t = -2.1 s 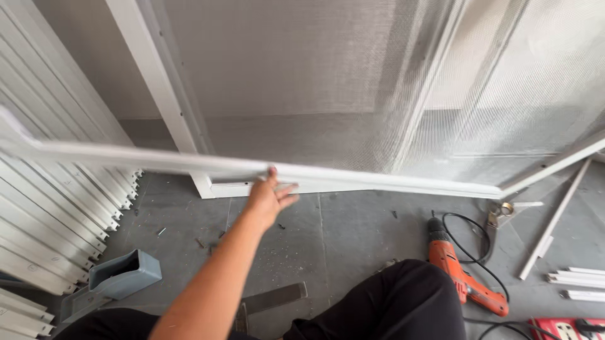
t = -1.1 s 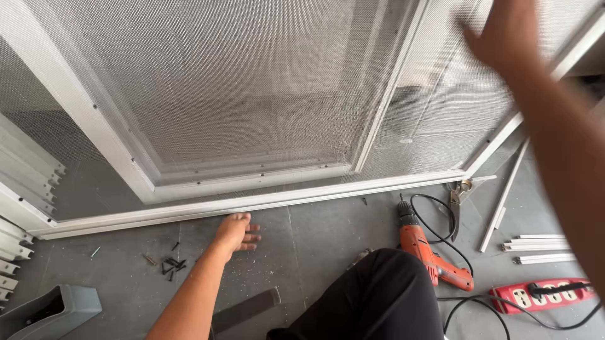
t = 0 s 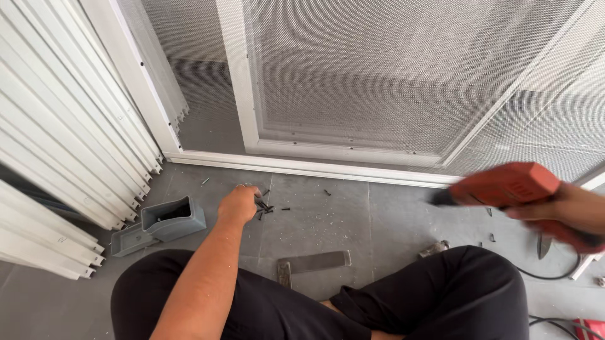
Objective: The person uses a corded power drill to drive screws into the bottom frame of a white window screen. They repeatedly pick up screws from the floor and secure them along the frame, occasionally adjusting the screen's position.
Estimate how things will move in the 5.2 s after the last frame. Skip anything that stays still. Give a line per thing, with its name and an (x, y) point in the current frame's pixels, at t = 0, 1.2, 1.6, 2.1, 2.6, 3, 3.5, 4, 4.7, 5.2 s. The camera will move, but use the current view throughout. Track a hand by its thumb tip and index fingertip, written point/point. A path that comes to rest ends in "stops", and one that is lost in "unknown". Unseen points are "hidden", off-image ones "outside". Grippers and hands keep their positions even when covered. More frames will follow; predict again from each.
orange corded power drill: (510, 189) (371, 189) (370, 190) (336, 182) (195, 105) (167, 99) (158, 96) (159, 91) (161, 95) (160, 96)
small black screw: hidden (284, 179) (285, 182) (276, 166) (230, 147) (229, 151) (229, 155) (192, 143) (195, 145) hidden
left hand: (251, 207)/(259, 195) (283, 181)/(285, 179) (282, 181)/(286, 180) (269, 163)/(271, 169) (233, 149)/(236, 145) (235, 156)/(236, 148) (223, 159)/(234, 157) (215, 153)/(218, 165) stops
right hand: (510, 215)/(518, 212) (360, 218)/(349, 216) (358, 220)/(348, 218) (340, 223)/(341, 213) (258, 145)/(265, 139) (239, 135)/(245, 129) (229, 127)/(233, 126) (222, 121)/(226, 122) stops

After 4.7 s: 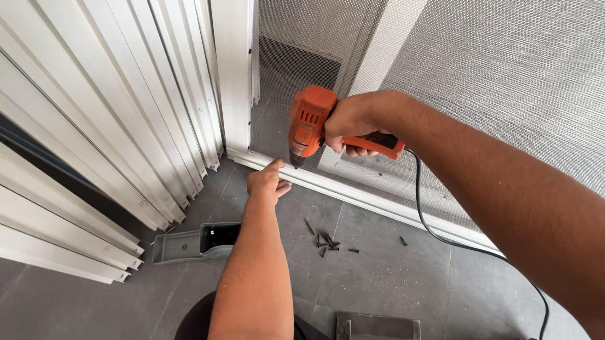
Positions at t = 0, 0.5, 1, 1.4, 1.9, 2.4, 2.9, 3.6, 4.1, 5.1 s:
orange corded power drill: (314, 121) (310, 121) (307, 123) (316, 129) (314, 124) (313, 126) (313, 127) (308, 127) (306, 128) (440, 206)
left hand: (282, 161)/(280, 173) (282, 161)/(281, 171) (272, 155)/(270, 162) (310, 74)/(309, 96) (302, 83)/(315, 95) (298, 84)/(311, 95) (298, 85)/(312, 95) (293, 87)/(309, 97) (291, 86)/(307, 97) (334, 169)/(333, 167)
right hand: (342, 151)/(344, 152) (341, 150)/(344, 151) (342, 150)/(344, 149) (340, 152)/(346, 153) (344, 151)/(348, 152) (342, 150)/(347, 152) (340, 154)/(342, 152) (338, 153)/(339, 153) (338, 153)/(332, 153) (448, 243)/(419, 192)

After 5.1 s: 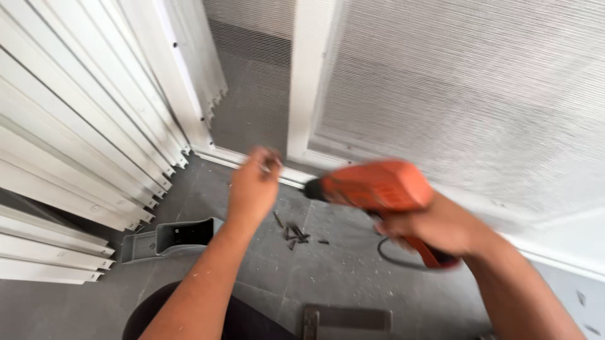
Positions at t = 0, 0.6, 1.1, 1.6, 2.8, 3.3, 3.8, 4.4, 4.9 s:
orange corded power drill: (378, 191) (464, 277) (438, 265) (444, 267) (459, 273) (458, 226) (454, 188) (421, 156) (421, 150)
small black screw: hidden hidden (337, 213) (343, 218) (366, 215) (369, 189) (364, 186) hidden hidden
left hand: (280, 157)/(280, 155) (321, 241)/(316, 228) (328, 213)/(332, 206) (330, 209)/(335, 207) (359, 204)/(353, 216) (361, 189)/(370, 188) (366, 191)/(371, 188) (366, 136)/(369, 133) (423, 118)/(428, 127)
right hand: (382, 229)/(360, 177) (451, 307)/(438, 290) (428, 296)/(416, 281) (434, 297)/(418, 280) (450, 307)/(450, 268) (454, 259)/(462, 239) (448, 224)/(443, 195) (432, 188)/(436, 188) (433, 189)/(437, 192)

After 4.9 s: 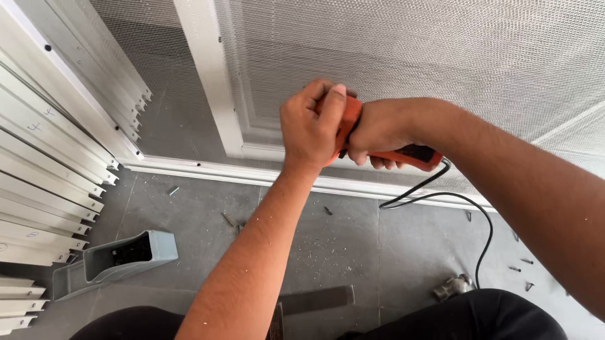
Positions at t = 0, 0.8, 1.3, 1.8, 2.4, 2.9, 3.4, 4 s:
orange corded power drill: (348, 125) (343, 132) (341, 133) (339, 133) (436, 187) (476, 244) (465, 232) (457, 230)
left hand: (339, 90)/(347, 98) (333, 96)/(344, 105) (330, 97)/(341, 108) (326, 99)/(338, 108) (269, 162)/(263, 158) (254, 238)/(257, 221) (259, 243)/(252, 229) (257, 232)/(255, 222)
right hand: (366, 163)/(372, 165) (367, 164)/(375, 165) (366, 166)/(377, 165) (365, 164)/(373, 162) (441, 231)/(423, 209) (470, 275)/(451, 264) (459, 263)/(440, 252) (449, 260)/(432, 250)

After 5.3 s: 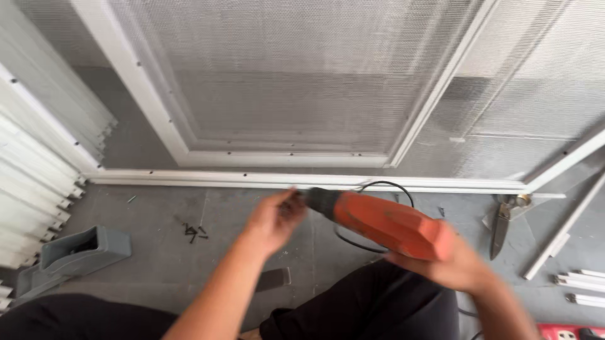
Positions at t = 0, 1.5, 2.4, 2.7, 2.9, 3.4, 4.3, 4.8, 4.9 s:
orange corded power drill: (392, 227) (427, 146) (424, 124) (424, 122) (425, 121) (421, 116) (414, 116) stops
small black screw: (295, 193) (375, 178) hidden hidden hidden hidden hidden hidden hidden
left hand: (291, 191)/(292, 193) (356, 160)/(362, 169) (418, 98)/(408, 79) (415, 97)/(405, 81) (416, 97)/(405, 82) (409, 93)/(399, 80) (401, 94)/(393, 83) stops
right hand: (389, 259)/(385, 218) (432, 171)/(433, 170) (429, 159)/(437, 159) (431, 156)/(443, 157) (430, 156)/(442, 156) (428, 150)/(440, 150) (426, 149)/(436, 147) stops

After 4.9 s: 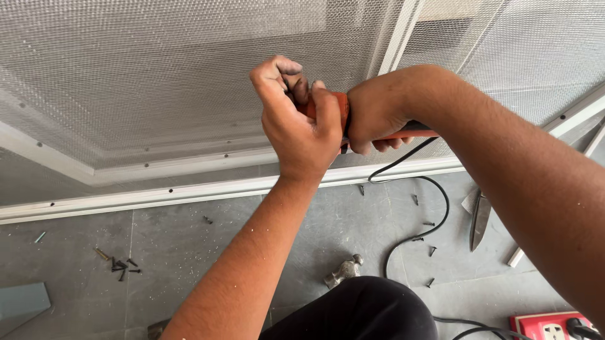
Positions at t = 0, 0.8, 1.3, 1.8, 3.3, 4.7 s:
orange corded power drill: (342, 111) (342, 114) (350, 159) (527, 300) (568, 270) outside
small black screw: hidden hidden hidden (356, 218) (461, 178) hidden
left hand: (315, 83)/(297, 70) (316, 89)/(297, 77) (324, 131)/(302, 112) (356, 198)/(369, 192) (452, 173)/(469, 170) (450, 166)/(448, 176)
right hand: (368, 153)/(377, 149) (368, 153)/(377, 149) (382, 187)/(392, 182) (513, 337)/(524, 279) (567, 302)/(579, 288) (599, 293)/outside

